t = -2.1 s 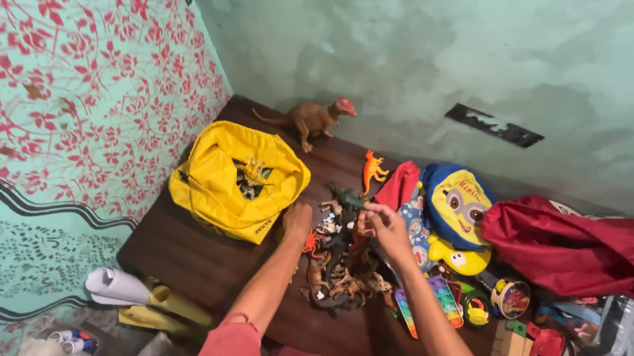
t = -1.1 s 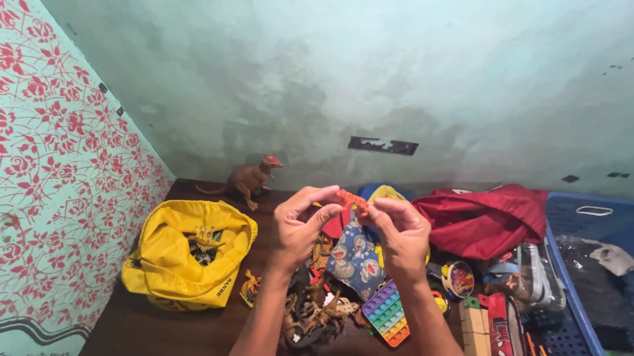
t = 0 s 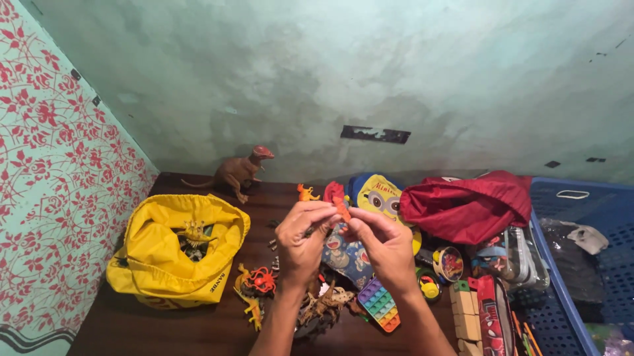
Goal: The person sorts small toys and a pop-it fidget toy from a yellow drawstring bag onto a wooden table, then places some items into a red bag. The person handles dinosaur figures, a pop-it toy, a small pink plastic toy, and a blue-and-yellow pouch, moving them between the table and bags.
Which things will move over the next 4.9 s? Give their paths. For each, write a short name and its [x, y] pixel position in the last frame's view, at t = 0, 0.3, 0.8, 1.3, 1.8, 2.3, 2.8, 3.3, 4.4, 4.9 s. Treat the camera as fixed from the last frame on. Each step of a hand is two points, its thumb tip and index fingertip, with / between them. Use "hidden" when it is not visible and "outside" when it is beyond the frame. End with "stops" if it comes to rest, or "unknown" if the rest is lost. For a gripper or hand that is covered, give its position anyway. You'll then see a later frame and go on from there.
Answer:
small orange-red animal figure: [341, 208] [325, 203] [280, 217] [242, 224] [211, 230] [185, 235] stops
yellow drawstring bag: [180, 250] [180, 250] [180, 250] [168, 248] [165, 238] [194, 247] stops
rainbow pop-it fidget toy: [381, 303] [381, 303] [381, 303] [381, 303] [381, 303] [381, 303] [394, 299] [386, 234] [370, 260] [388, 270]
left hand: [337, 217]/[333, 207] [321, 210]/[317, 201] [270, 227]/[264, 225] [176, 240]/[142, 229] [120, 250]/[92, 240] [310, 243]/[306, 230] [353, 261]/[342, 242] [343, 230]/[346, 230] [338, 242]/[338, 228] [373, 238]/[368, 229]
right hand: [355, 224]/[350, 211] [353, 231]/[351, 213] [299, 227]/[297, 221] [226, 223]/[230, 204] [228, 196]/[224, 187] [366, 227]/[368, 218] [396, 287]/[403, 276] [409, 230]/[406, 221] [386, 224]/[376, 211] [388, 231]/[378, 213]

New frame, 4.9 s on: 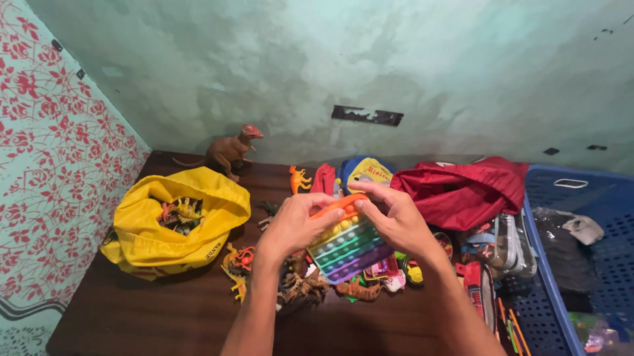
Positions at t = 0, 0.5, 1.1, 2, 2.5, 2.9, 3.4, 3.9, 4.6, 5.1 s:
rainbow pop-it fidget toy: [349, 240] [359, 247] [360, 212] [344, 201] [349, 206] [341, 177] [346, 195] [339, 193] [340, 197] [352, 207]
left hand: [342, 211]/[339, 203] [347, 216]/[349, 209] [331, 213]/[339, 194] [318, 198]/[313, 166] [319, 197]/[315, 193] [310, 191]/[314, 176] [312, 207]/[325, 197] [317, 210]/[320, 200] [326, 213]/[318, 202] [347, 217]/[325, 193]
right hand: [358, 205]/[350, 187] [357, 205]/[355, 188] [375, 191]/[379, 173] [375, 196]/[368, 176] [376, 193]/[366, 171] [361, 185]/[379, 149] [338, 209]/[378, 152] [341, 209]/[382, 154] [359, 211]/[357, 173] [370, 206]/[364, 187]

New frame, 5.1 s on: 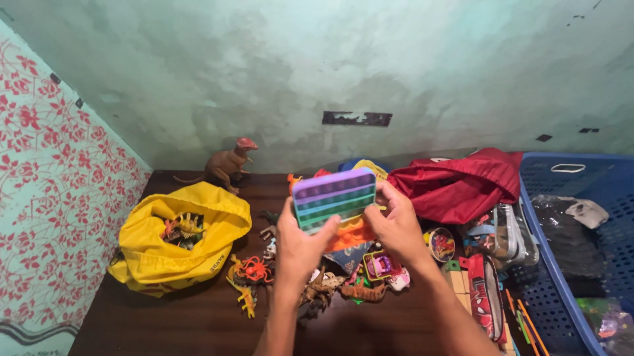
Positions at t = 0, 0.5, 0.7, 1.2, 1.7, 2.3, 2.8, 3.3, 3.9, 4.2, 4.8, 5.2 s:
rainbow pop-it fidget toy: [337, 208] [343, 204] [346, 205] [335, 204] [336, 215] [331, 207] [338, 217] [340, 214] [331, 214] [341, 215] [328, 196] [327, 194]
left hand: [338, 218]/[316, 197] [336, 211]/[322, 192] [337, 215]/[325, 194] [319, 209]/[314, 182] [320, 231]/[316, 193] [323, 218]/[321, 204] [314, 230]/[314, 209] [334, 211]/[321, 203] [326, 218]/[319, 200] [336, 223]/[329, 201] [310, 209]/[317, 210] [308, 210]/[317, 208]
right hand: [362, 206]/[354, 188] [362, 206]/[366, 189] [356, 213]/[370, 194] [355, 217]/[355, 182] [359, 225]/[354, 186] [352, 217]/[354, 180] [349, 209]/[339, 182] [344, 197]/[338, 187] [368, 187]/[360, 164] [353, 193]/[359, 170] [335, 214]/[369, 173] [338, 218]/[364, 179]

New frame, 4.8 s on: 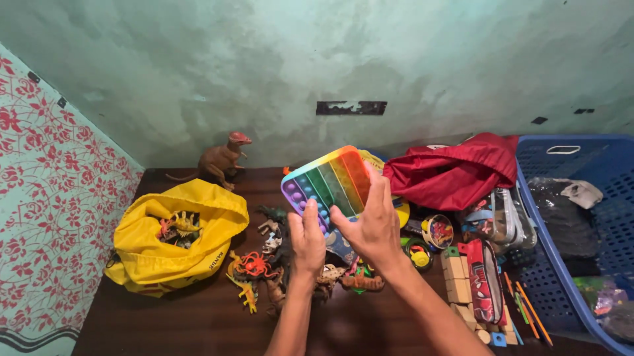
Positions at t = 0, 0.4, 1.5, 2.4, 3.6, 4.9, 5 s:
rainbow pop-it fidget toy: [328, 189] [326, 187] [340, 190] [333, 188] [348, 185] [335, 188] [335, 195]
left hand: [310, 203]/[317, 204] [308, 205]/[317, 202] [323, 210]/[313, 199] [334, 205]/[306, 192] [338, 218]/[316, 189] [295, 197]/[300, 184] [300, 194]/[308, 184]
right hand: [335, 208]/[369, 163] [338, 211]/[364, 170] [370, 200]/[374, 164] [356, 203]/[373, 166] [368, 206]/[377, 166] [365, 195]/[362, 169] [364, 197]/[360, 168]

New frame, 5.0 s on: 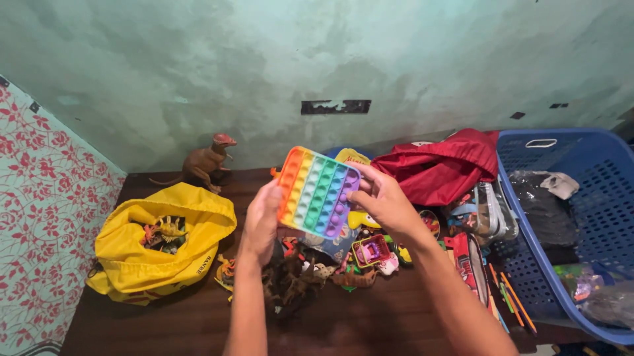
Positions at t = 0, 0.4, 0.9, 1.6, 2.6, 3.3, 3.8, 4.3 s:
rainbow pop-it fidget toy: [318, 193] [319, 198] [321, 197] [324, 193] [345, 219] [456, 150] [443, 162] [443, 162]
large red fabric bag: [437, 166] [437, 166] [437, 166] [437, 166] [437, 166] [470, 142] [477, 134] [458, 150]
left hand: [284, 194]/[291, 184] [303, 198]/[305, 188] [308, 199]/[309, 190] [289, 197]/[305, 187] [325, 201]/[317, 170] [425, 121]/[421, 114] [413, 140]/[410, 114] [393, 153]/[393, 148]
right hand: [347, 194]/[342, 166] [350, 195]/[356, 157] [351, 197]/[351, 165] [353, 201]/[353, 173] [381, 198]/[372, 181] [478, 145]/[483, 139] [510, 136]/[517, 129] [504, 161]/[503, 152]

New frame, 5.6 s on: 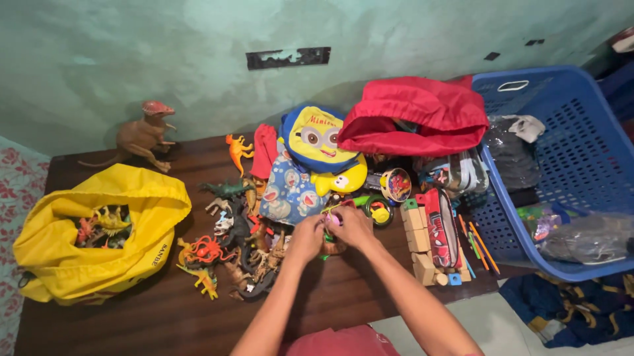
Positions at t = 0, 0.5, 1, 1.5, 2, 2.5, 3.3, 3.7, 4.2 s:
small pink and purple plastic toy: [333, 221] [346, 206] [325, 200] [323, 175] [288, 161] [318, 164] [310, 166] [301, 176] [312, 173]
small red toy basket with yellow rim: hidden [350, 213] [342, 213] [341, 230] stops
left hand: [323, 221]/[325, 212] [344, 220]/[332, 207] [327, 212]/[316, 192] [321, 190]/[312, 170] [283, 166]/[276, 145] [283, 168]/[305, 166] [286, 179]/[301, 169] [272, 193]/[275, 171] [294, 204]/[291, 173]
right hand: [330, 222]/[333, 213] [361, 200]/[354, 201] [355, 203]/[352, 206] [346, 174]/[340, 156] [297, 177]/[296, 161] [348, 152]/[333, 155] [345, 156]/[329, 161] [320, 173]/[320, 149] [343, 164]/[330, 150]

